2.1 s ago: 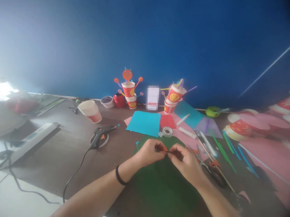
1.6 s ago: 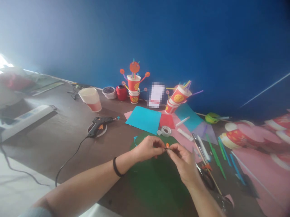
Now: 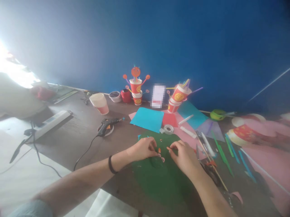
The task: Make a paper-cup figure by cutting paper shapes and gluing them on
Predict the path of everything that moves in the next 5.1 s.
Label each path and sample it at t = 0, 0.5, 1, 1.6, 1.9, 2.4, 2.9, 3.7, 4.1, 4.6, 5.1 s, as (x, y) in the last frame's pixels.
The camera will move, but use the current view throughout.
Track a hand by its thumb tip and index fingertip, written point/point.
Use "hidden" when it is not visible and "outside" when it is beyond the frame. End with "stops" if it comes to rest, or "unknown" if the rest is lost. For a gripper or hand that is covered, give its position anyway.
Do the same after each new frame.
small orange paper ear: (168, 148) (169, 148) (168, 142) (167, 133) (156, 135) (153, 139) (155, 139) (154, 139) (156, 140) (156, 141) (153, 135)
white glue pen: (188, 132) (188, 132) (188, 131) (190, 133) (181, 139) (169, 145) (168, 146) (173, 144) (169, 145) (170, 145) (176, 141)
left hand: (161, 157)/(156, 149) (161, 150)/(159, 145) (170, 149)/(170, 149) (168, 136)/(169, 134) (159, 134)/(158, 136) (159, 137)/(159, 139) (160, 138)/(160, 140) (160, 138)/(160, 141) (162, 139)/(162, 142) (161, 140)/(161, 142) (157, 132)/(157, 136)
right hand: (171, 149)/(171, 150) (172, 147)/(172, 147) (192, 138)/(193, 131) (193, 134)/(193, 132) (184, 138)/(183, 139) (171, 151)/(172, 144) (169, 149)/(170, 144) (172, 147)/(171, 141) (168, 147)/(167, 141) (168, 147)/(168, 141) (173, 141)/(174, 137)

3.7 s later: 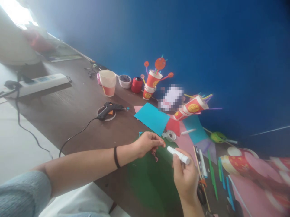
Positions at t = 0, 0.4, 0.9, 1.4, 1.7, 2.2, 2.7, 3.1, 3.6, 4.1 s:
small orange paper ear: (164, 145) (164, 146) (164, 146) (163, 139) (163, 127) (171, 128) (178, 131) (181, 124) (169, 150) (167, 153)
white glue pen: (179, 155) (174, 154) (175, 154) (181, 152) (172, 146) (169, 142) (170, 143) (177, 146) (192, 153) (192, 153)
left hand: (165, 143)/(164, 146) (167, 145)/(164, 147) (165, 145)/(164, 146) (164, 137)/(162, 140) (164, 125)/(161, 126) (176, 130)/(172, 130) (183, 134)/(177, 134) (185, 126)/(179, 127) (172, 148)/(168, 151) (170, 152)/(167, 155)
right hand: (175, 157)/(175, 150) (170, 155)/(171, 148) (171, 155)/(171, 149) (177, 151)/(178, 146) (171, 146)/(172, 144) (171, 145)/(171, 141) (172, 146)/(171, 142) (180, 149)/(179, 144) (178, 150)/(173, 151) (171, 154)/(168, 157)

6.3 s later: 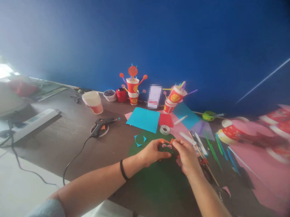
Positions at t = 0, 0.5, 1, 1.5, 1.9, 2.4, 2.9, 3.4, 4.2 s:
small orange paper ear: (172, 142) (170, 143) (170, 143) (169, 144) (169, 144) (170, 145) (170, 146) stops
left hand: (173, 156)/(171, 146) (171, 157)/(170, 147) (172, 156)/(170, 149) (172, 157)/(169, 150) (171, 158)/(170, 153) stops
right hand: (172, 141)/(172, 145) (170, 143)/(171, 146) (170, 143)/(171, 147) (169, 143)/(170, 147) (169, 144)/(171, 147) (170, 144)/(172, 149) stops

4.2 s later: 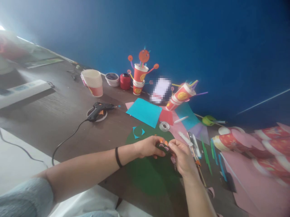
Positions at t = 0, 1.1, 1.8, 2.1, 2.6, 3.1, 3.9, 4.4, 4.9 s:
left hand: (168, 156)/(166, 150) (170, 156)/(166, 151) (171, 150)/(168, 150) (171, 149)/(168, 149) (171, 150)/(167, 148) (170, 148)/(165, 147) (167, 146)/(163, 144) stops
right hand: (168, 142)/(169, 148) (169, 141)/(169, 140) (170, 141)/(169, 143) (170, 140)/(170, 143) (170, 140)/(169, 144) (170, 140)/(170, 145) (169, 139)/(165, 145) (168, 140)/(167, 147) (168, 140)/(168, 148)

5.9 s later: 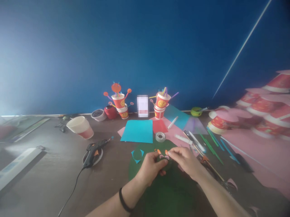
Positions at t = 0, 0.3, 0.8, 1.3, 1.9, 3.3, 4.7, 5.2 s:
left hand: (169, 160)/(168, 161) (170, 160)/(168, 160) (170, 159)/(168, 158) (170, 159)/(168, 158) (167, 157)/(165, 156) (164, 152)/(162, 154) (164, 156)/(164, 159) (167, 161)/(164, 157)
right hand: (168, 151)/(174, 161) (168, 151)/(175, 161) (167, 150)/(169, 159) (166, 151)/(166, 157) (166, 152)/(164, 154) (167, 154)/(169, 158) (166, 154)/(167, 157) (167, 152)/(168, 154)

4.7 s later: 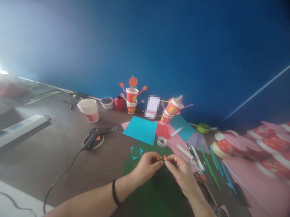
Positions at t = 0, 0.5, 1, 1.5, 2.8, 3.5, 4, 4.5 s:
green paper face cutout with pink eyes: (162, 162) (166, 163) (165, 158) (165, 160) (161, 153) (161, 152) (162, 154) (161, 156)
small orange paper ear: (165, 157) (169, 155) (166, 149) (169, 152) (167, 145) (166, 145) (167, 147) (168, 148)
left hand: (165, 161)/(163, 164) (166, 166)/(164, 161) (163, 157)/(161, 156) (162, 156)/(161, 158) (158, 150)/(157, 155) (157, 150)/(157, 156) (159, 153)/(157, 155) (154, 151)/(152, 155)
right hand: (166, 159)/(166, 163) (168, 157)/(168, 160) (172, 155)/(170, 155) (170, 156)/(170, 157) (167, 153)/(167, 150) (167, 154)/(166, 152) (168, 153)/(168, 148) unknown

